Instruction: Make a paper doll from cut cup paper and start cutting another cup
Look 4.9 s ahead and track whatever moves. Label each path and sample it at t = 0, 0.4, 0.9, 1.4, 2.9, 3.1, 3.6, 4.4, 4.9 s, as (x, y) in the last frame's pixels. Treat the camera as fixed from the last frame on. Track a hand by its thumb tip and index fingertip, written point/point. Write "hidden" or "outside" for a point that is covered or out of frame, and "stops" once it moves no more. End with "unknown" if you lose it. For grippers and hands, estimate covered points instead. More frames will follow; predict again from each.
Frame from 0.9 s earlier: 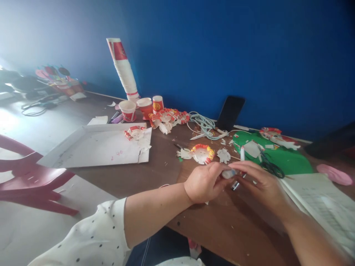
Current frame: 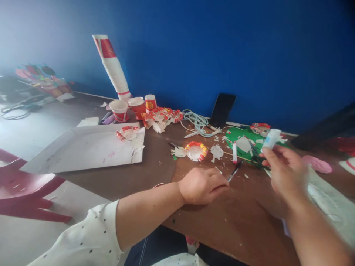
white glue stick with blue label: (270, 141) (310, 140) (269, 146) (255, 149) (242, 150) stops
white glue tube: (322, 201) (322, 201) (322, 201) (322, 201) (322, 201) (322, 201) (322, 201) (295, 174) (245, 149)
left hand: (227, 189)/(227, 187) (230, 213)/(225, 209) (229, 212)/(220, 208) (229, 211)/(220, 207) (228, 208)/(221, 206) (229, 210)/(221, 208) (228, 209)/(222, 208) (229, 208)/(222, 206) (203, 161)/(199, 162)
right hand: (262, 147)/(264, 144) (298, 145)/(295, 146) (264, 149)/(265, 152) (252, 154)/(255, 155) (342, 143)/(333, 141) (293, 201)/(301, 207) (280, 207)/(279, 207) (293, 179)/(292, 176) (244, 150)/(245, 145)

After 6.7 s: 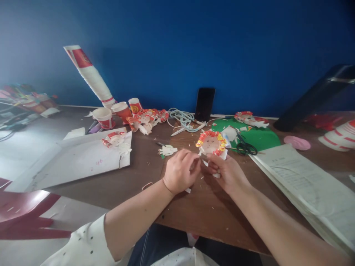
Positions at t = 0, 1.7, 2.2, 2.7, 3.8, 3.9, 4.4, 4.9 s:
white glue tube: (223, 154) (232, 153) (225, 170) stops
paper doll head with red and yellow curls: (211, 143) (185, 144) (192, 150) (183, 145) (189, 148) (190, 147) (183, 144) (184, 145)
black-handled scissors: (243, 146) (243, 146) (243, 143) (247, 152) (197, 166) (199, 166) (207, 153) (202, 153)
left hand: (198, 162)/(199, 158) (188, 147)/(186, 144) (191, 151)/(191, 148) (188, 148)/(187, 146) (193, 151)/(194, 149) (192, 150)/(193, 148) (187, 146)/(187, 144) (185, 143)/(186, 143)
right hand: (205, 154)/(215, 157) (234, 156)/(234, 152) (245, 147)/(252, 142) (253, 143)/(256, 144) (199, 160)/(199, 157) (201, 162)/(201, 159) (210, 156)/(209, 152) (212, 152)/(204, 155)

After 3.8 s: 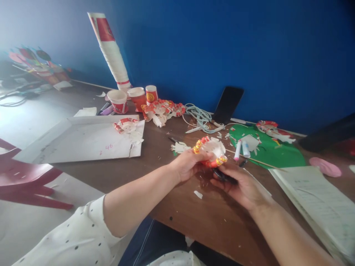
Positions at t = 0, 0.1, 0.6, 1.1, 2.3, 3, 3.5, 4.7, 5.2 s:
paper doll head with red and yellow curls: (211, 151) (211, 150) (203, 145) (203, 146) (210, 150) (211, 152) stops
black-handled scissors: (221, 174) (222, 174) (235, 161) (229, 160) (225, 166) stops
left hand: (214, 155)/(214, 153) (213, 154)/(213, 152) (207, 148)/(206, 146) (206, 144)/(205, 144) (213, 150)/(211, 150) (214, 153)/(213, 153) (216, 153)/(213, 151) (215, 154)/(214, 154) (217, 154)/(214, 157)
right hand: (219, 166)/(217, 163) (220, 169)/(220, 165) (234, 165)/(231, 160) (235, 161)/(225, 162) (221, 171)/(215, 164) stops

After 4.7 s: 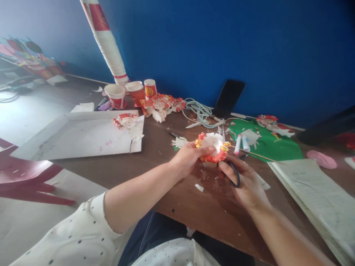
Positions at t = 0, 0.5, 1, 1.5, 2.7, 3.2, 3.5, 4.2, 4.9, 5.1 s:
paper doll head with red and yellow curls: (213, 146) (213, 147) (213, 148) (213, 148) (216, 167) (214, 157) (222, 147) (208, 133) (202, 129) (204, 129)
black-handled scissors: (226, 157) (227, 157) (226, 157) (227, 158) (238, 154) (229, 155) (241, 152) (227, 159) (214, 162) (215, 161)
left hand: (217, 147)/(215, 149) (218, 148)/(215, 151) (219, 148)/(216, 150) (219, 150)/(216, 151) (210, 170)/(213, 168) (215, 152)/(210, 144) (225, 160)/(221, 154) (212, 142)/(207, 140) (202, 138)/(201, 137) (204, 140)/(202, 139)
right hand: (220, 164)/(217, 157) (220, 164)/(217, 157) (219, 164)/(217, 154) (220, 164)/(217, 157) (226, 161)/(228, 152) (217, 164)/(220, 156) (227, 156)/(231, 151) (221, 160)/(216, 159) (208, 170)/(207, 166) (209, 170)/(208, 166)

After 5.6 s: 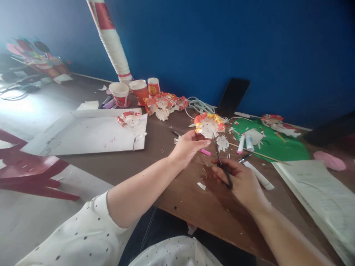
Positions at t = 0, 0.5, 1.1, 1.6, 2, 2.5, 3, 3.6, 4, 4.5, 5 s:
left hand: (212, 142)/(209, 135) (210, 137)/(205, 135) (209, 138)/(206, 136) (213, 141)/(210, 138) (213, 142)/(210, 139) (220, 145)/(216, 137) (212, 139)/(207, 139) stops

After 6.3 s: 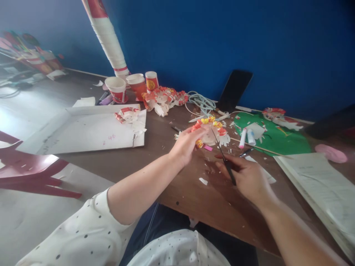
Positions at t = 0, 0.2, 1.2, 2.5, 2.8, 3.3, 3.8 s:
black-handled scissors: (224, 158) (228, 157) (232, 156) stops
left hand: (210, 127)/(210, 130) (212, 134)/(209, 133) (213, 135)/(208, 133) (213, 135)/(209, 133) (214, 135)/(208, 133) (217, 139)/(214, 136) (217, 139)/(214, 137)
right hand: (217, 165)/(216, 158) (219, 165)/(218, 158) (225, 163)/(221, 157) (226, 161)/(225, 163) (223, 162)/(221, 161) (226, 162)/(223, 159) (225, 162)/(225, 163)

